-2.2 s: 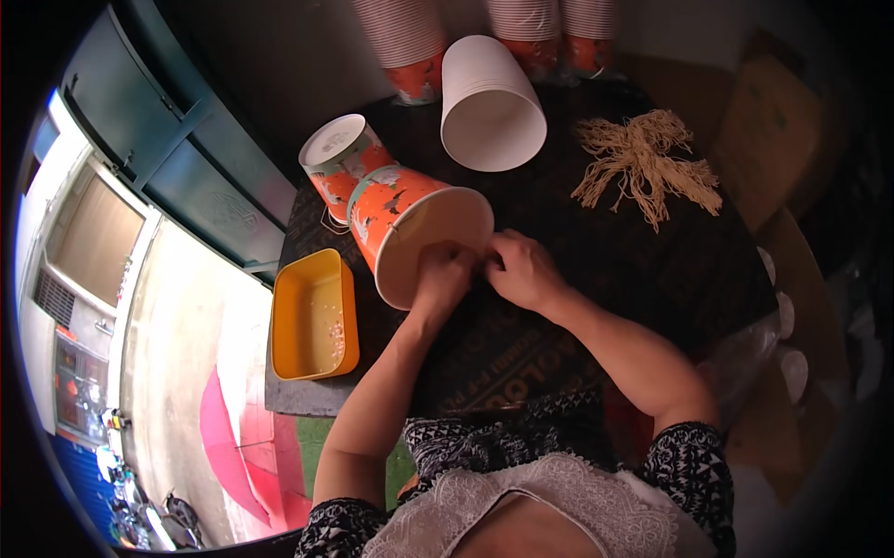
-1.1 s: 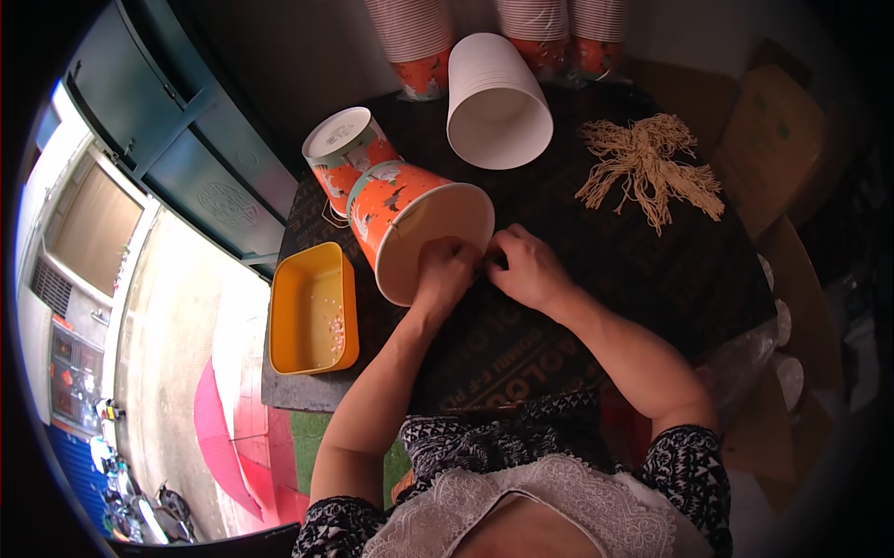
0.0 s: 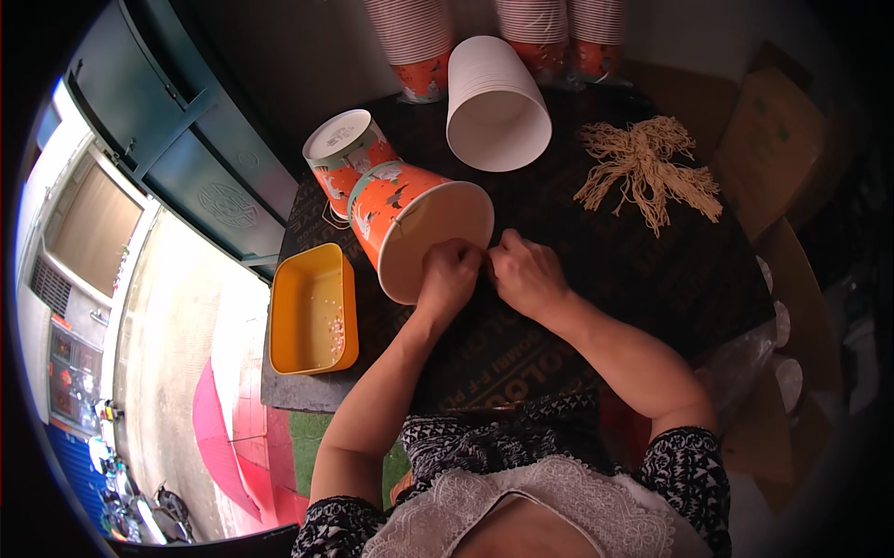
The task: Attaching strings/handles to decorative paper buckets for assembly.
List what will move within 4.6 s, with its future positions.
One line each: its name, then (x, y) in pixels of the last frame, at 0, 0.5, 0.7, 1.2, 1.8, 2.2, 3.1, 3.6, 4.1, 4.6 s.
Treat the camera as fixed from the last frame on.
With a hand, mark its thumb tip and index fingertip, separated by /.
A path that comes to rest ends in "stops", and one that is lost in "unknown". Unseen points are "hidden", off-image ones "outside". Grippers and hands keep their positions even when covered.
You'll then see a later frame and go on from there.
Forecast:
right hand: (498, 263)/(499, 263) (503, 263)/(500, 258) (497, 263)/(498, 259) (498, 262)/(499, 261) (496, 263)/(496, 258) (496, 261)/(495, 259) (489, 254)/(490, 250) (503, 251)/(501, 247) (499, 253)/(494, 246) (499, 249)/(501, 250)

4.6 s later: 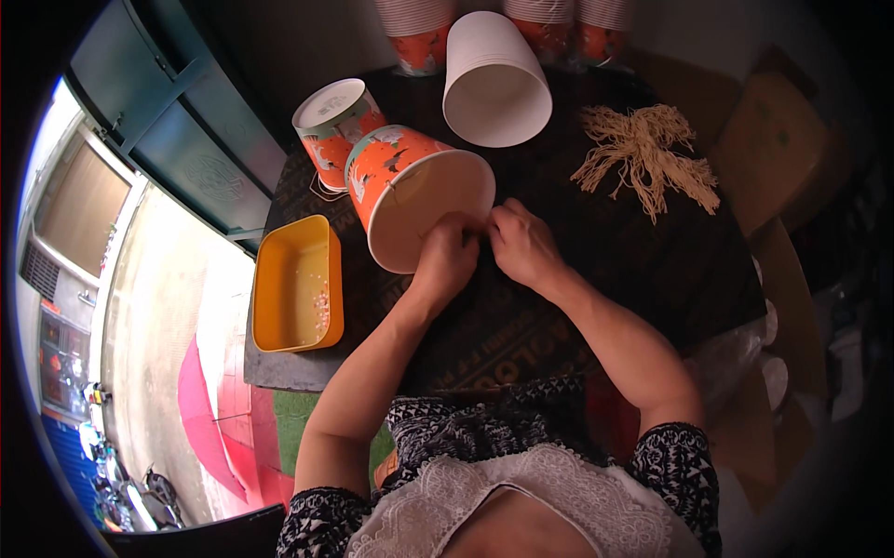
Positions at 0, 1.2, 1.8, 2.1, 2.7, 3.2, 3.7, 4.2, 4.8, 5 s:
left hand: (473, 234)/(477, 222) (479, 236)/(477, 229) (474, 225)/(473, 228) (473, 224)/(471, 226) (467, 224)/(470, 227) (460, 227)/(459, 221) (467, 241)/(466, 235) (461, 235)/(459, 231) stops
right hand: (492, 226)/(494, 227) (491, 223)/(494, 225) (485, 229)/(491, 213) (484, 231)/(487, 220) (478, 228)/(478, 226) (480, 224)/(482, 224) (479, 228)/(483, 224) (477, 236)/(479, 234) stops

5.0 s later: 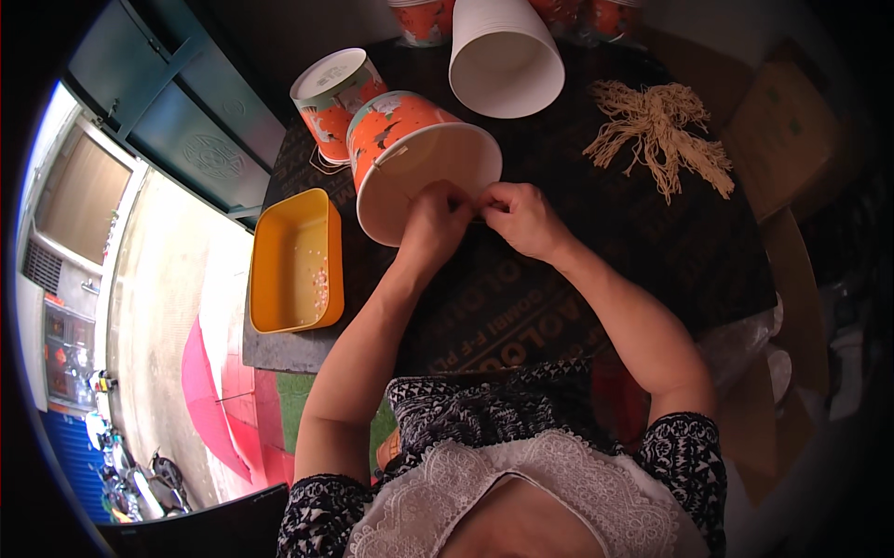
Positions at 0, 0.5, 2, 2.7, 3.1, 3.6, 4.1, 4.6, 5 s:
orange Halloween paper bucket: (422, 165) (424, 164) (415, 167) (444, 160) (420, 132) (339, 149) (296, 116) (292, 138) (206, 113)
tan twine handle: (380, 163) (391, 162) (351, 185) (422, 222) (469, 228) (439, 277) (406, 204) (360, 219) (273, 159)
left hand: (466, 206)/(465, 201) (473, 210)/(471, 206) (464, 206)/(460, 208) (489, 259)/(469, 258) (412, 344)/(406, 316) (201, 181)/(235, 155) (181, 167)/(213, 166) (187, 163)/(212, 170) (148, 149)/(145, 163)
right hand: (483, 209)/(479, 205) (486, 204)/(481, 202) (497, 212)/(487, 214) (504, 185)/(500, 210) (510, 153)/(502, 174) (483, 119)/(477, 138) (446, 192)/(425, 141) (369, 223)/(405, 233) (456, 206)/(483, 221)

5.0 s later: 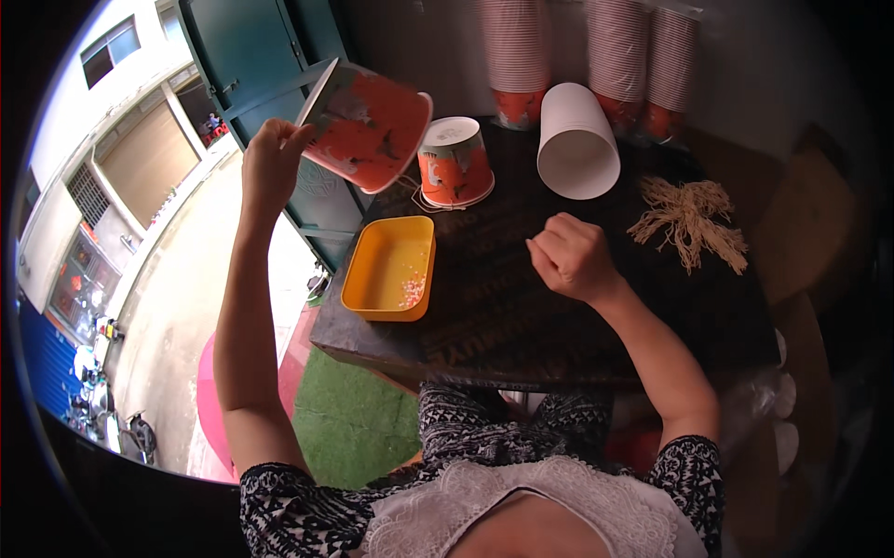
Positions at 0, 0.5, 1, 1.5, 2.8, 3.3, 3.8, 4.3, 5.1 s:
orange Halloween paper bucket: (365, 126) (373, 127) (422, 116) (441, 123) (454, 152) stops
tan twine handle: (405, 180) (394, 178) (409, 183) (425, 189) (427, 197) stops
left hand: (311, 129)/(298, 139) (343, 121)/(326, 127) (387, 108)/(373, 109) (412, 115)/(399, 109) (430, 146)/(419, 139) (432, 151)/(422, 144) (435, 155)/(425, 143) (516, 147)/(514, 135) (555, 135)/(555, 131)
right hand: (536, 243)/(554, 255) (555, 254)/(570, 265) stops

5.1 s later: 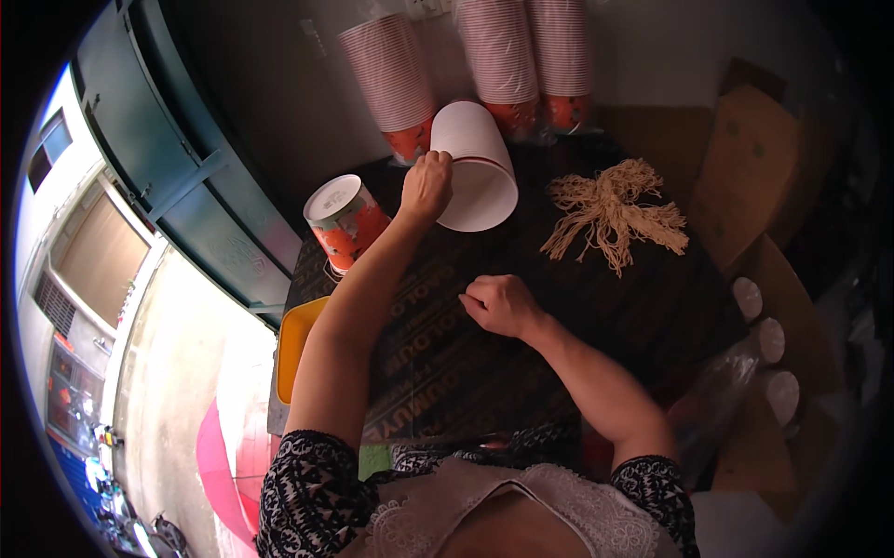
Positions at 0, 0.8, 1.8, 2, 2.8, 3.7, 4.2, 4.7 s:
orange Halloween paper bucket: (475, 193) (439, 220) (419, 236) (430, 242) (488, 261) (483, 263) (422, 269) (423, 266)
left hand: (443, 169)/(443, 164) (382, 219)/(384, 202) (382, 268)/(375, 266) (385, 271)/(378, 269) (468, 319)/(454, 315) (493, 336)/(485, 331) (427, 300)/(422, 287) (429, 298)/(427, 285)
right hand: (464, 297)/(478, 302) (468, 288)/(456, 269) (484, 271)/(471, 247) (498, 261)/(495, 238) (547, 222)/(516, 232) (494, 268)/(492, 257) (468, 297)/(468, 296) (487, 280)/(472, 278)

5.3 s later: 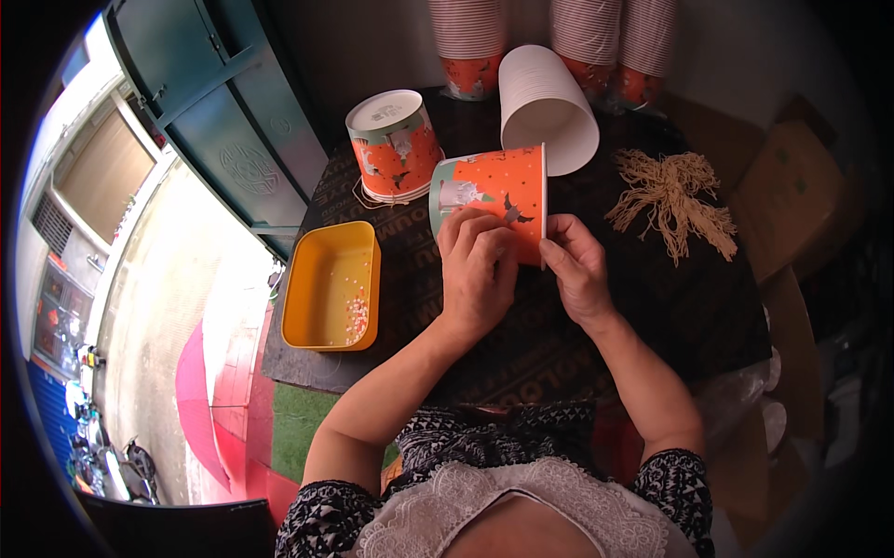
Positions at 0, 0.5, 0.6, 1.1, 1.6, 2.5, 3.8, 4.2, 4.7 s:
orange Halloween paper bucket: (493, 202) (503, 200) (505, 199) (518, 198) (528, 198) (525, 200) (496, 224) (494, 221) (492, 217)
tan twine handle: hidden hidden hidden hidden hidden hidden hidden (656, 218) (624, 259)
left hand: (506, 248)/(509, 236) (514, 248)/(512, 241) (513, 248)/(513, 239) (514, 250)/(511, 240) (511, 250)/(508, 242) (370, 235)/(365, 234) (512, 195)/(493, 164) unknown
right hand: (544, 242)/(538, 230) (529, 251)/(522, 236) (528, 251)/(522, 238) (522, 257)/(524, 251) (517, 260)/(524, 253) (521, 256)/(530, 254) (599, 258)/(599, 253) (657, 230)/(653, 223) (525, 313)/(524, 309)

